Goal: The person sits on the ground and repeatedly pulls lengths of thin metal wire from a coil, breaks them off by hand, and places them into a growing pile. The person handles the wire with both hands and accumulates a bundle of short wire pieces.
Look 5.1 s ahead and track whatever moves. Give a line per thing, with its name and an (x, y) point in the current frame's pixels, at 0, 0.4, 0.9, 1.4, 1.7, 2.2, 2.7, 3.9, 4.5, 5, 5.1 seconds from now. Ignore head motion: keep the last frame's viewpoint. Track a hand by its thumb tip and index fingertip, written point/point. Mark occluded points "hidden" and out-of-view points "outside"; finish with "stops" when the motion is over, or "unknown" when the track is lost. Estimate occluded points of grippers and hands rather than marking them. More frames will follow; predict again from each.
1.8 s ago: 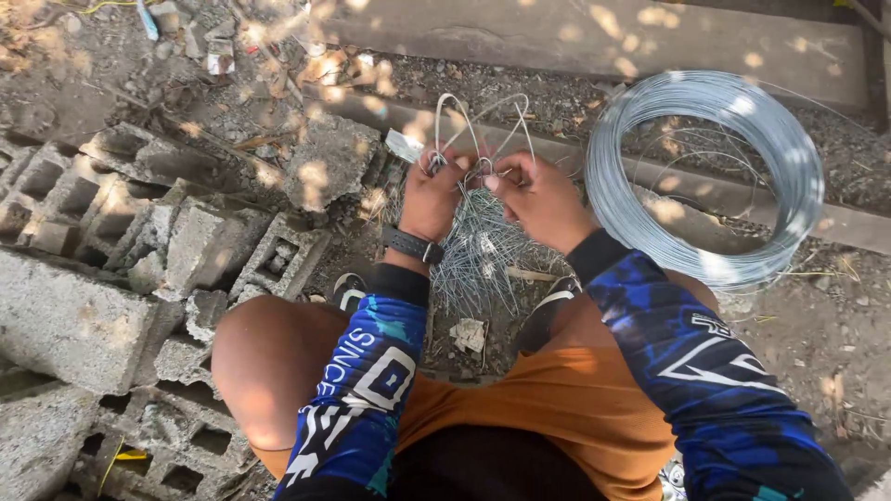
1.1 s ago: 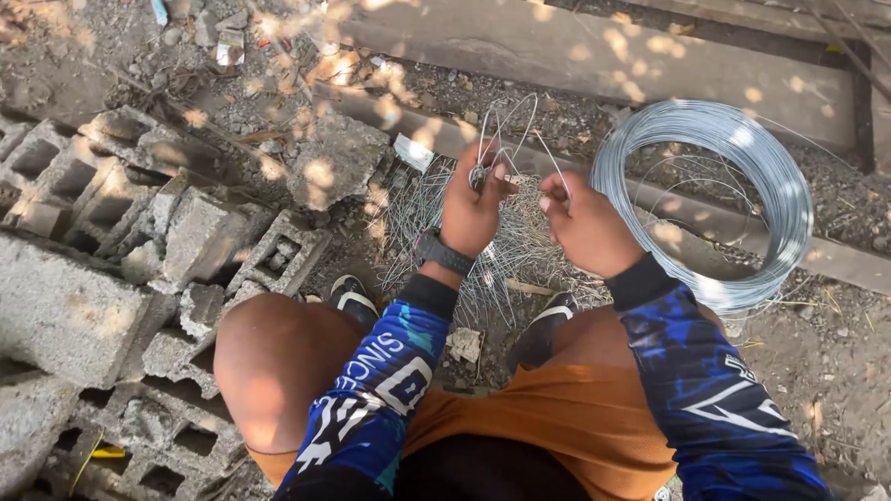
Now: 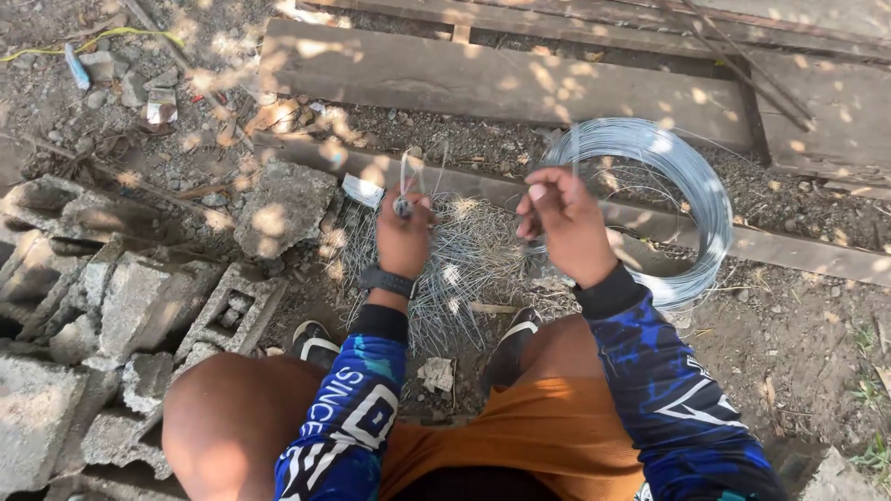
bundle of folded wire pieces: (546, 220) (520, 233) (579, 215) (531, 233) (579, 203) (510, 250) (563, 219) (526, 235) (533, 240) (521, 242) (532, 234)
handful of cut wire pieces: (405, 200) (454, 217) (429, 219) (448, 232) (439, 234) (432, 223) (439, 230) (457, 239) (417, 222) (462, 233) (463, 238)
left hand: (422, 202)/(414, 181) (458, 218)/(463, 197) (443, 221)/(450, 212) (464, 227)/(477, 221) (460, 231)/(469, 224) (449, 228)/(456, 218) (445, 234)/(451, 227) (464, 246)/(469, 236) (435, 220)/(435, 220) (472, 246)/(469, 224) (468, 247)/(465, 230)
right hand: (537, 187)/(531, 182) (499, 218)/(499, 185) (592, 171)/(582, 178) (512, 206)/(515, 177) (604, 164)/(589, 162) (489, 242)/(488, 246) (579, 183)/(557, 193) (497, 221)/(484, 201) (507, 235)/(506, 241) (494, 234)/(486, 218) (503, 225)/(492, 203)

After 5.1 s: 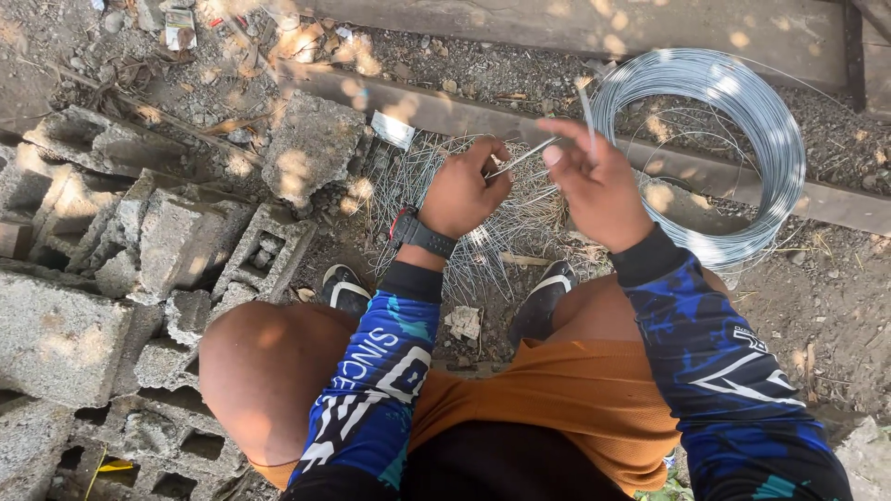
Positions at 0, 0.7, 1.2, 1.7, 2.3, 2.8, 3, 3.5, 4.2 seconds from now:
bundle of folded wire pieces: (585, 170) (577, 189) (551, 194) (557, 173) (576, 185) (652, 205) (664, 185) (645, 166) (608, 207)
handful of cut wire pieces: (498, 170) (450, 147) (485, 160) (523, 150) hidden hidden hidden hidden hidden
handful of cut wire pieces: hidden hidden hidden hidden hidden hidden hidden (448, 209) (395, 156)
left hand: (503, 180)/(502, 160) (458, 144)/(474, 129) (481, 174)/(473, 89) (514, 165)/(532, 146) (575, 112)/(577, 94) (453, 204)/(439, 201) (460, 226)/(438, 206) (464, 222)/(447, 211) (418, 158)/(419, 144)
right hand: (551, 156)/(540, 129) (549, 181)/(546, 180) (526, 192)/(524, 164) (532, 159)/(520, 140) (557, 174)/(541, 156) (727, 163)/(683, 166) (730, 150)/(688, 147) (686, 139)/(658, 142) (619, 147)/(586, 144)

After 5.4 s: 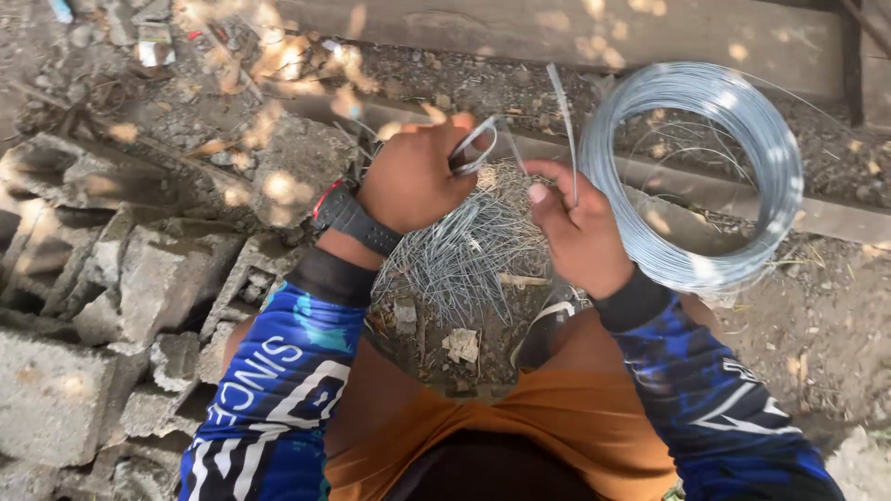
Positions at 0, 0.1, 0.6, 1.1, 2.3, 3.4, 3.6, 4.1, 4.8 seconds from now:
bundle of folded wire pieces: (568, 230) (557, 228) (560, 231) (562, 225) (577, 218) (586, 213) (581, 216) (608, 204) (580, 222)
handful of cut wire pieces: (466, 146) (474, 162) (475, 151) (459, 136) (441, 120) (441, 130) (457, 145) (491, 187) (449, 138)
left hand: (472, 173)/(473, 154) (467, 189)/(474, 163) (476, 175)/(481, 146) (461, 151)/(457, 122) (457, 147)/(459, 140) (465, 148)/(461, 146) (474, 163)/(476, 155) (496, 212)/(485, 194) (459, 162)/(458, 151)
right hand: (541, 191)/(525, 162) (564, 172)/(550, 133) (536, 195)/(526, 153) (529, 202)/(512, 164) (544, 195)/(544, 215) (557, 195)/(552, 207) (543, 206)/(540, 214) (659, 168)/(651, 116) (549, 212)/(535, 207)

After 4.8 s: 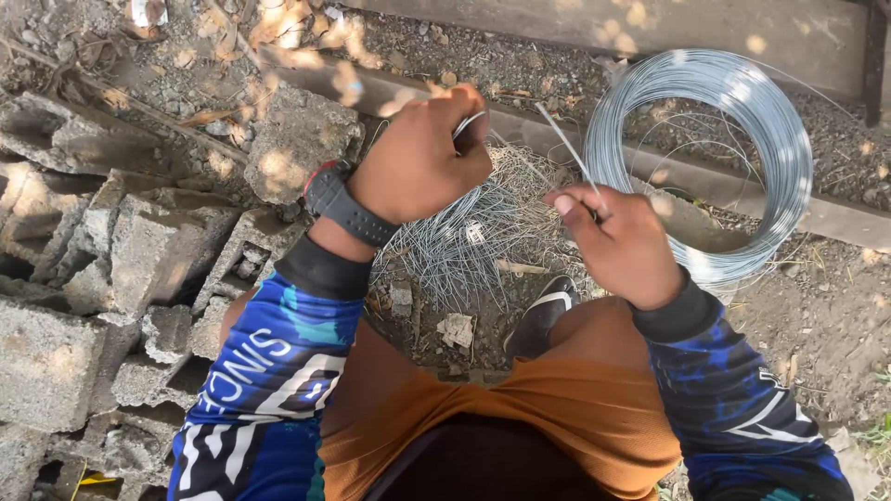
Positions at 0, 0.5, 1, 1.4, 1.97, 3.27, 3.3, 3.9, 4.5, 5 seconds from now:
bundle of folded wire pieces: (599, 220) (621, 231) (598, 228) (589, 226) (596, 224) (585, 221) (586, 221) (575, 212) (547, 238) (614, 233)
handful of cut wire pieces: (466, 128) (520, 193) (468, 133) (487, 158) (489, 146) (475, 147) (480, 153) (543, 175) hidden hidden
left hand: (476, 154)/(475, 143) (525, 204)/(520, 193) (511, 164)/(513, 112) (531, 224)/(531, 106) (557, 212)/(524, 103) (485, 140)/(472, 114) (485, 148)/(478, 116) (545, 188)/(552, 177) (541, 118)/(549, 117) (430, 200)/(409, 182)
right hand: (566, 208)/(551, 203) (625, 185)/(605, 141) (574, 202)/(566, 213) (554, 216)/(551, 222) (550, 209)/(552, 222) (546, 213)/(536, 187) (545, 213)/(535, 187) (553, 209)/(535, 195) (561, 176)/(562, 209) (635, 176)/(634, 216)

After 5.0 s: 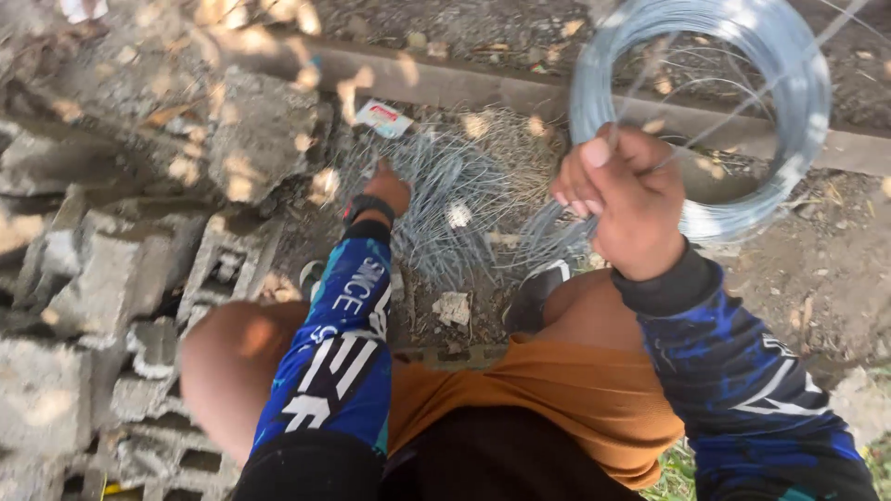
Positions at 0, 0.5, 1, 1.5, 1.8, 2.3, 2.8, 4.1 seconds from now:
bundle of folded wire pieces: (578, 209) (577, 173) (550, 191) (544, 178) (565, 167) (616, 201) (643, 173) (579, 179)
single thin wire piece: hidden (409, 50) (385, 44) (386, 47) (458, 107) hidden hidden hidden
handful of cut wire pieces: hidden hidden hidden hidden hidden hidden (434, 164) (406, 139)
left hand: (406, 179)/(382, 162) (396, 67)/(411, 62) (381, 39)/(393, 89) (371, 46)/(405, 100) (466, 160)/(461, 147) (423, 212)/(406, 205) (451, 186)/(434, 160) (418, 160)/(403, 132)
right hand: (595, 142)/(599, 187) (569, 118)/(536, 143) (513, 179)/(497, 187) (515, 175)/(498, 184) (533, 151)/(529, 100) (692, 149)/(677, 117) (693, 139)/(684, 120) (560, 128)/(542, 126)

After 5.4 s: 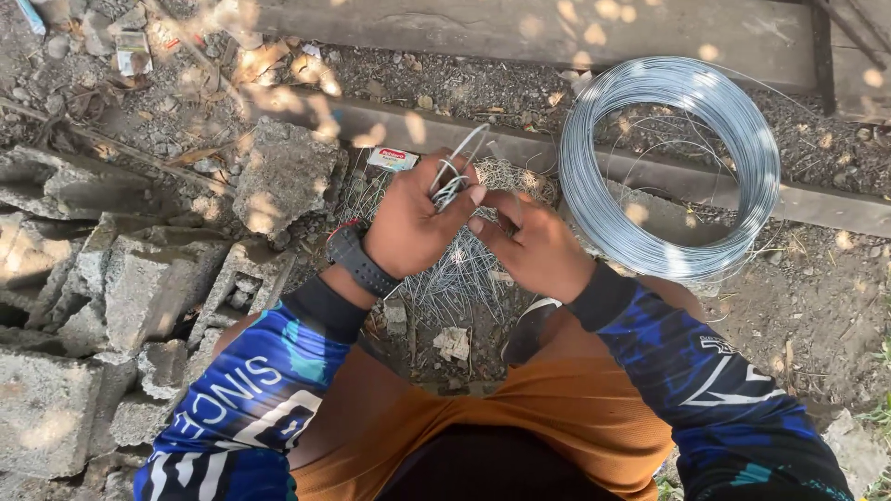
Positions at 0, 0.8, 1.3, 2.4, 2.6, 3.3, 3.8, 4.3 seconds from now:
bundle of folded wire pieces: (504, 223) (545, 243) (557, 231) (550, 220) (547, 218) (607, 214) (555, 226) (552, 220)
handful of cut wire pieces: (451, 178) (422, 170) (470, 218) (435, 169) (425, 165) (441, 174) (440, 184) (434, 171)
left hand: (478, 190)/(476, 186) (453, 178)/(448, 173) (480, 222)/(487, 191) (456, 164)/(448, 184) (449, 162)/(441, 182) (443, 186)/(433, 187) (455, 177)/(465, 181) (450, 175)/(453, 179)
right hand: (474, 224)/(476, 207) (546, 206)/(530, 198) (526, 216)/(520, 161) (521, 214)/(519, 233) (516, 220)/(517, 238) (631, 174)/(590, 185) (523, 217)/(520, 232) (520, 214)/(516, 226)

